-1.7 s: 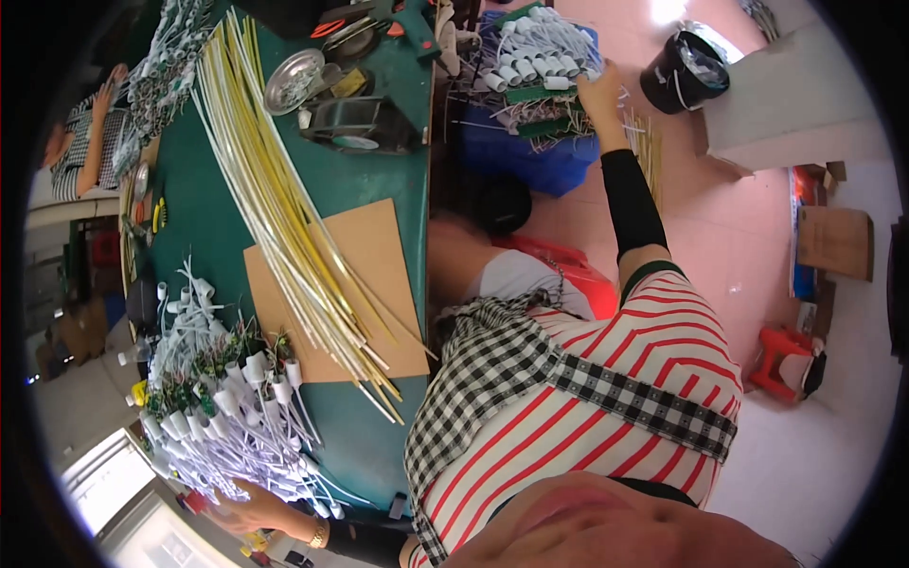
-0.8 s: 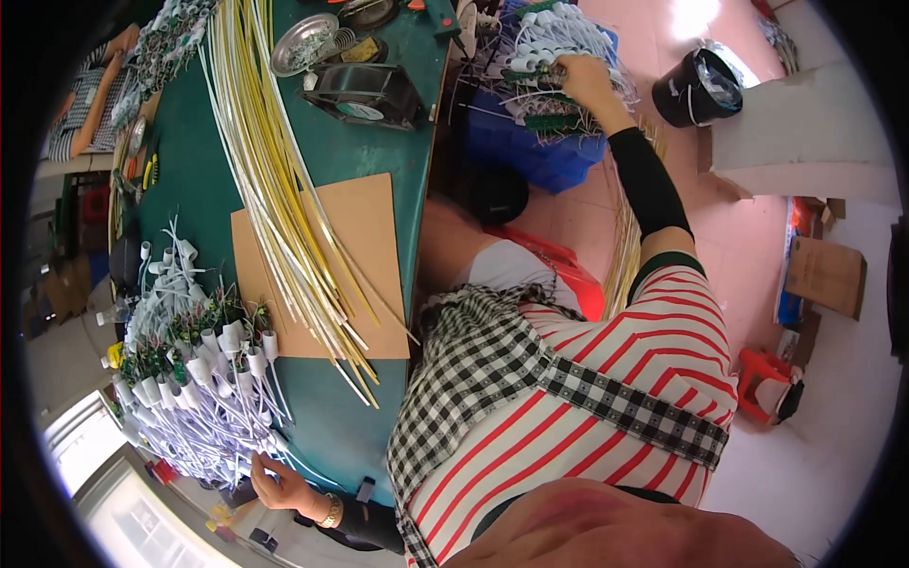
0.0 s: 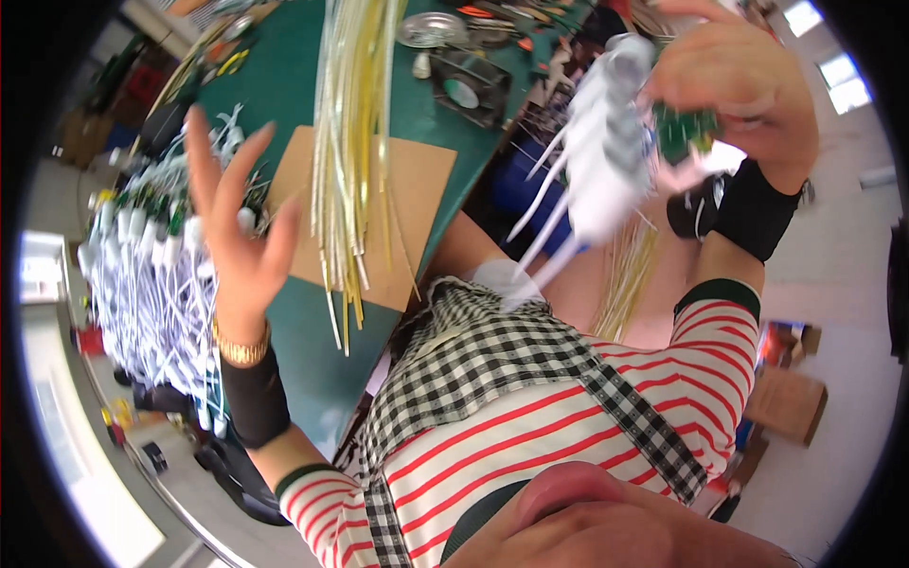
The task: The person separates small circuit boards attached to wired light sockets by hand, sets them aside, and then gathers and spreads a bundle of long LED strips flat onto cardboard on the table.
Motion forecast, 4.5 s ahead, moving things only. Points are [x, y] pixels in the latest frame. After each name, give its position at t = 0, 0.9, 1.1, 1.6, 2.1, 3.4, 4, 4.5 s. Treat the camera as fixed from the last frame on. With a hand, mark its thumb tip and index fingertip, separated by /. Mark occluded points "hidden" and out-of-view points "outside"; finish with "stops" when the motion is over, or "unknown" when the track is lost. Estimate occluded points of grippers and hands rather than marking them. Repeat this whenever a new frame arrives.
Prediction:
green circuit board strip with white wired sockets: [646, 135] [293, 325] [279, 325] [287, 304] [280, 326] [288, 310] [291, 317] [291, 326]
left hand: [278, 193]/[265, 140] [268, 358]/[278, 347] [274, 404]/[254, 352] [285, 345]/[275, 332] [274, 369]/[266, 342] [284, 354]/[269, 333] [285, 355]/[275, 335] [285, 350]/[273, 328]
right hand: [706, 115]/[680, 86] [288, 240]/[293, 262] [266, 244]/[265, 257] [260, 231]/[264, 231] [264, 274]/[259, 276] [276, 250]/[271, 239] [289, 282]/[273, 273] [301, 292]/[264, 287]

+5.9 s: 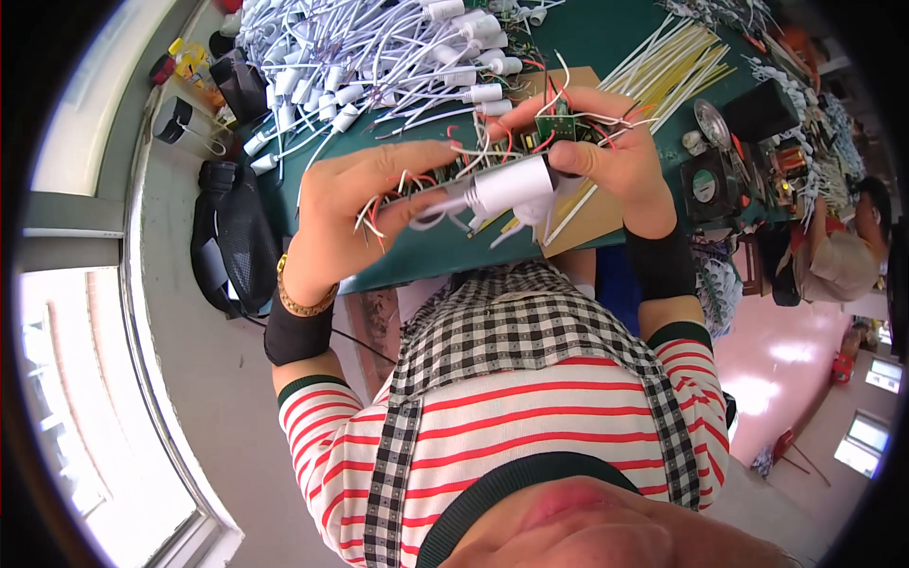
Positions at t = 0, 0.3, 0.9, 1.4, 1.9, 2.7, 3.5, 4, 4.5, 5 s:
green circuit board strip with white wired sockets: [476, 170] [471, 163] [465, 140] [468, 171] [420, 163] [409, 128] stops
bunch of small circuit boards with white sockets: hidden hidden hidden hidden [551, 147] [637, 145] outside outside hidden hidden
left hand: [429, 192]/[440, 154] [439, 183]/[452, 150] [426, 158]/[432, 127] [445, 184]/[439, 154] [414, 162]/[402, 139] [509, 137]/[596, 170] outside outside outside [400, 150]/[370, 146]
right hand: [538, 161]/[513, 118] [525, 158]/[500, 121] [524, 118]/[492, 94] [517, 157]/[505, 127] [545, 130]/[547, 114] [674, 111]/[673, 89] [551, 148]/[538, 134] [537, 216]/[530, 210] [524, 228]/[518, 222] [473, 181]/[465, 174]

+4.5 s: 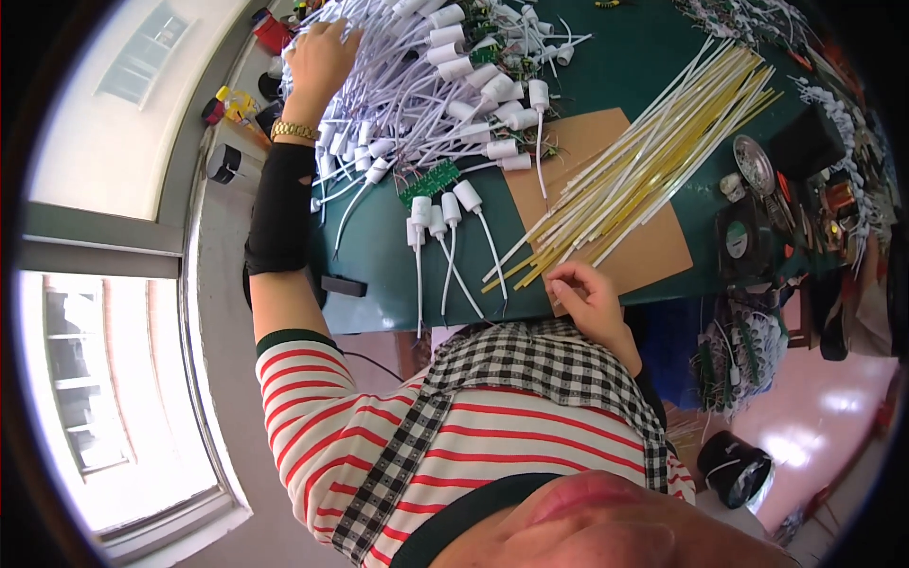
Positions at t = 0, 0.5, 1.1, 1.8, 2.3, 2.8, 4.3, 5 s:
green circuit board strip with white wired sockets: [433, 193] [448, 185] [454, 228] [473, 250] [480, 251] [489, 232] [519, 227] [540, 230]
left hand: [357, 28]/[343, 20] [446, 199]/[419, 191] [449, 228]/[453, 213] [475, 246]/[476, 231] [484, 235]/[489, 228] [485, 213]/[486, 204] [484, 198]/[519, 191] [511, 200]/[511, 175]
right hand: [555, 287]/[551, 279] [508, 238]/[502, 231] [476, 209]/[481, 172] [497, 221]/[490, 211] [522, 216]/[499, 202] [497, 200]/[499, 199] [496, 227]/[499, 204] [508, 214]/[511, 209]

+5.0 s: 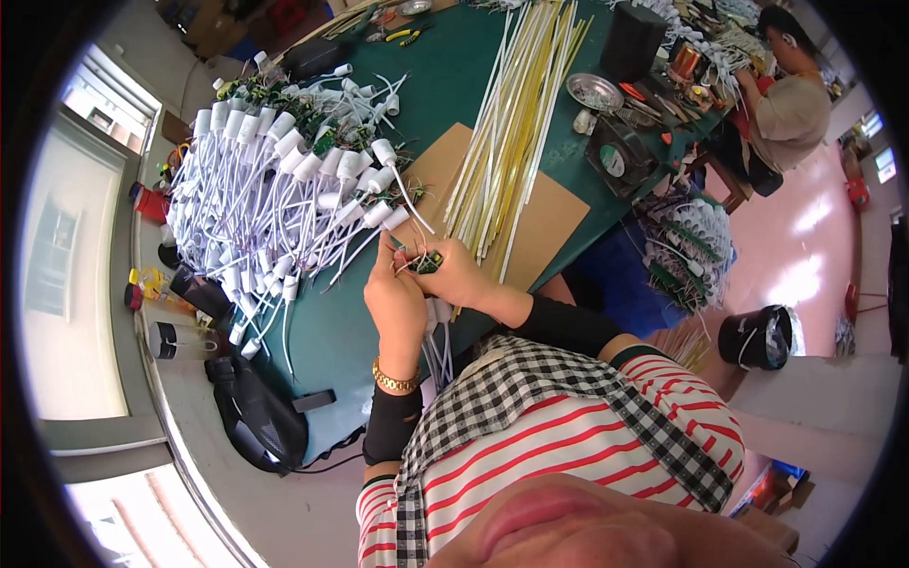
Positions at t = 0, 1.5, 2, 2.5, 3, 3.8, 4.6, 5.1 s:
green circuit board strip with white wired sockets: [425, 270] [280, 140] hidden hidden hidden hidden hidden hidden
green circuit board strip with white wired sockets: hidden hidden hidden hidden hidden [705, 235] [673, 231] [703, 234]
left hand: [398, 259]/[387, 239] [291, 169]/[251, 146] [301, 164]/[309, 121] [354, 206]/[336, 142] [391, 237]/[406, 215] [382, 230]/[378, 203] [374, 286]/[388, 276] [397, 286]/[415, 272]
right hand: [400, 272]/[401, 266] [483, 290]/[474, 288] [401, 178]/[408, 156] [378, 233]/[366, 227] [397, 238]/[384, 238] [596, 242]/[593, 236] [689, 249]/[689, 240] [743, 241]/[740, 233]

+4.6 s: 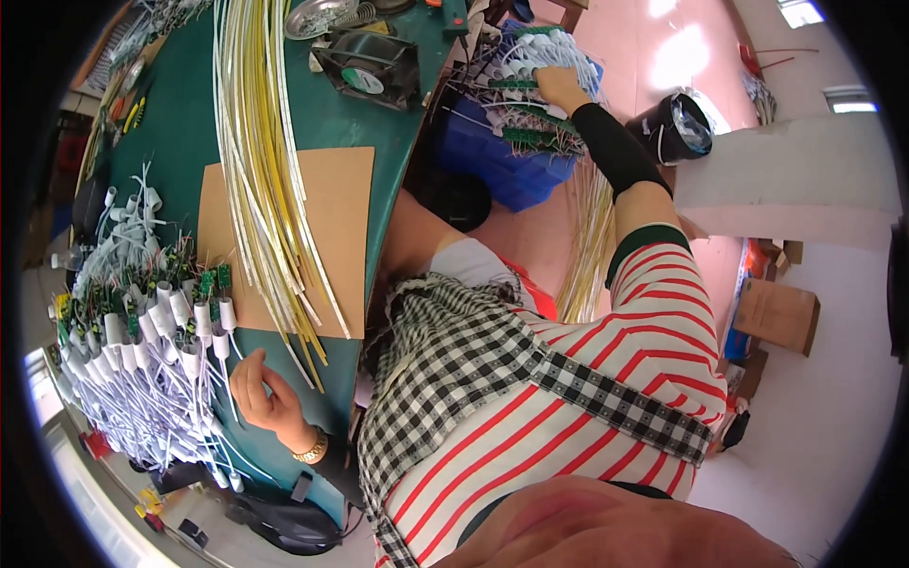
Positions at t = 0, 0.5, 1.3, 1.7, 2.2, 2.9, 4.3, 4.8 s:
green circuit board strip with white wired sockets: [517, 81] [545, 74] [226, 552] [234, 518] [247, 432] [241, 407] [246, 492] [246, 492]
pair of small circuit boards with white sockets: hidden hidden hidden hidden hidden [234, 306] [228, 294] [166, 297]
left hand: [257, 367]/[257, 353] [268, 357]/[269, 338] [238, 392]/[248, 283] [236, 477]/[239, 437] [261, 419]/[240, 396] [240, 415]/[233, 402] [299, 349]/[276, 317] [183, 343]/[170, 344]
right hand: [547, 88]/[542, 79] [601, 57]/[592, 51] [273, 368]/[270, 378] [184, 235]/[174, 297] [222, 333]/[220, 339] [199, 289]/[203, 308] [197, 302]/[180, 276] [194, 317]/[150, 288]

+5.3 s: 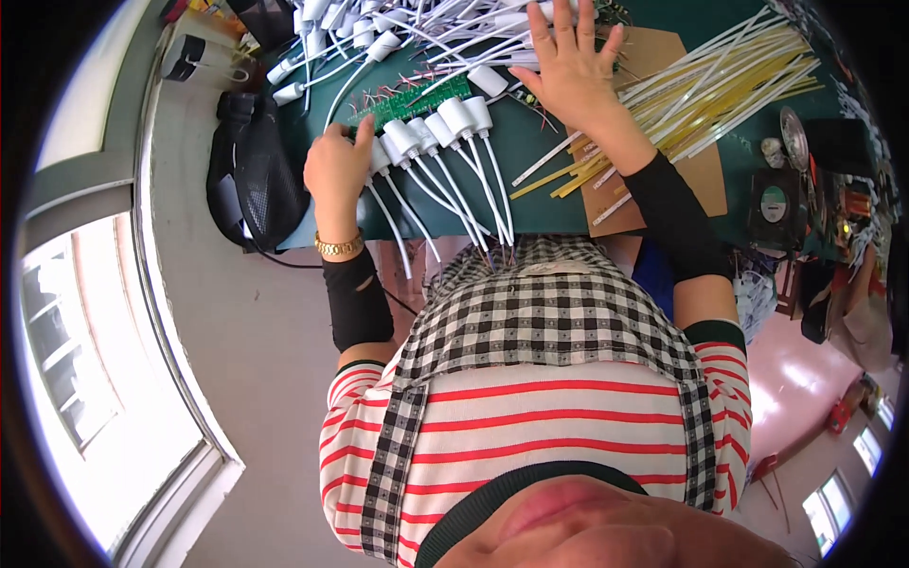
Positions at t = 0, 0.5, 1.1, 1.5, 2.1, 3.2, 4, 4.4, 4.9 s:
green circuit board strip with white wired sockets: [415, 114] [402, 134] [315, 229] [436, 147] [471, 123] [442, 124] [442, 124] [441, 126] [465, 122]
pair of small circuit boards with white sockets: hidden hidden hidden hidden [531, 118] [604, 107] [543, 10] [545, 21] [545, 21]
left hand: [375, 133]/[349, 137] [371, 137]/[364, 124] [227, 265]/[245, 250] [362, 158]/[362, 126] [448, 114]/[448, 103] [629, 99]/[601, 56] [492, 14]/[466, 15] [415, 73]/[388, 73] [449, 114]/[454, 101]
right hand: [513, 58]/[539, 0] [509, 81]/[548, 13] [531, 74]/[484, 56] [498, 131]/[450, 102] [537, 89]/[531, 78] [602, 100]/[589, 93] [524, 94]/[523, 71] [477, 114]/[487, 99] [506, 90]/[478, 95]

